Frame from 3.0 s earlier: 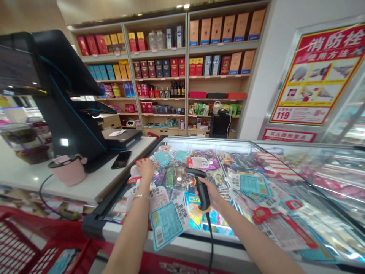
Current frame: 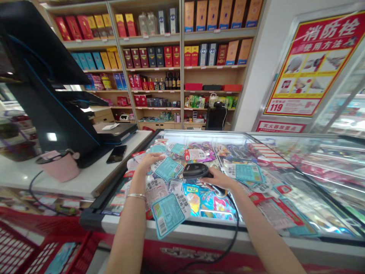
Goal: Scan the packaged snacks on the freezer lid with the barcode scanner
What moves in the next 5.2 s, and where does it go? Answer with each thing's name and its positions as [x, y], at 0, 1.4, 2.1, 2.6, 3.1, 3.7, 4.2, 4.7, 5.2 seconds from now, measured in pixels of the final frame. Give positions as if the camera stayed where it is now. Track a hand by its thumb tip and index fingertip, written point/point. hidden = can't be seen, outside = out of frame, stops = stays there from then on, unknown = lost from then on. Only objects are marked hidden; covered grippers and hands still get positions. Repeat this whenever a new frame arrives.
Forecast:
black and yellow barcode scanner: [202, 173] [207, 168] [323, 199] [318, 201] [258, 182] [199, 164] [200, 171] [199, 172] [195, 172]
teal snack pouch: [168, 169] [168, 167] [237, 165] [241, 166] [245, 175] stops
red and white snack pouch: [135, 161] [135, 161] [135, 161] [135, 161] [135, 161] [138, 158] [140, 156] [145, 152] [138, 149]
left hand: [166, 157]/[164, 158] [165, 157]/[164, 158] [240, 167]/[237, 162] [255, 174]/[248, 168] [204, 146]/[201, 142] [145, 156]/[134, 155] [146, 157]/[135, 158] [144, 154]/[136, 147] [140, 148]/[140, 146]
right hand: [201, 181]/[204, 184] [203, 172]/[203, 174] [320, 188]/[310, 187] [311, 190]/[310, 192] unknown

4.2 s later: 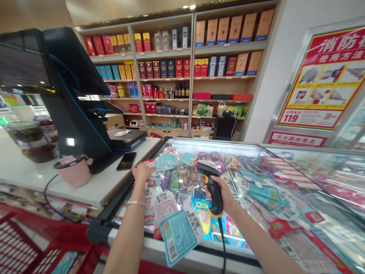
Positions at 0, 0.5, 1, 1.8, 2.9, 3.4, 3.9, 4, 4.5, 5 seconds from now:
black and yellow barcode scanner: [213, 187] [212, 188] [208, 188] [212, 188] [211, 188] [226, 189] [328, 224] [355, 233] [346, 231] [356, 225]
red and white snack pouch: [149, 164] [154, 161] [148, 158] [181, 164] [182, 164] [185, 162] [250, 173] [262, 175] [267, 189] [265, 191]
left hand: [155, 166]/[144, 166] [153, 163]/[146, 155] [150, 157]/[150, 154] [182, 169]/[179, 160] [182, 169]/[179, 160] [184, 165]/[183, 156] [247, 175]/[240, 160] [259, 178]/[250, 161] [269, 190]/[269, 185] [249, 167]/[248, 153]
right hand: [210, 176]/[203, 180] [208, 177]/[202, 182] [208, 178]/[202, 181] [206, 182]/[203, 184] [207, 180]/[201, 179] [223, 180]/[218, 180] unknown

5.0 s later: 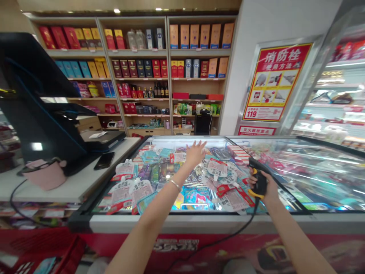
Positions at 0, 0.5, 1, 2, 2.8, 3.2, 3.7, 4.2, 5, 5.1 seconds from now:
black and yellow barcode scanner: [259, 178] [195, 162] [167, 176] [166, 180] [167, 179] [166, 178] [217, 167] [259, 185] [259, 185] [259, 179]
red and white snack pouch: [124, 171] [124, 171] [125, 173] [135, 159] [138, 160] [138, 160] [165, 157] [217, 165] [218, 168] [218, 168]
left hand: [205, 152]/[206, 143] [135, 149]/[130, 144] [128, 169]/[119, 167] [135, 155]/[134, 154] [138, 155]/[138, 154] [138, 155]/[138, 154] [165, 147]/[163, 146] [216, 156]/[208, 150] unknown
right hand: [259, 172]/[251, 169] [194, 155]/[190, 155] [164, 169]/[160, 172] [163, 171]/[158, 175] [163, 170]/[161, 176] [163, 170]/[159, 174] [218, 160]/[211, 161] [260, 178]/[253, 176] [260, 177]/[253, 174] [260, 172]/[253, 170]

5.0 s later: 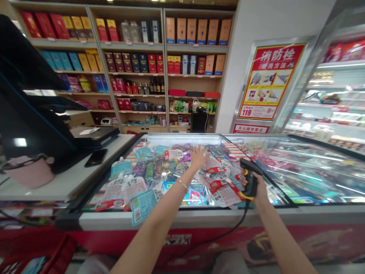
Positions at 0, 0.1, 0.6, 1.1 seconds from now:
black and yellow barcode scanner: [250, 180] [251, 174] [185, 160] [154, 178]
right hand: [252, 172]/[245, 169] [252, 168]/[245, 165] [185, 153]/[180, 156] [149, 168]/[144, 174]

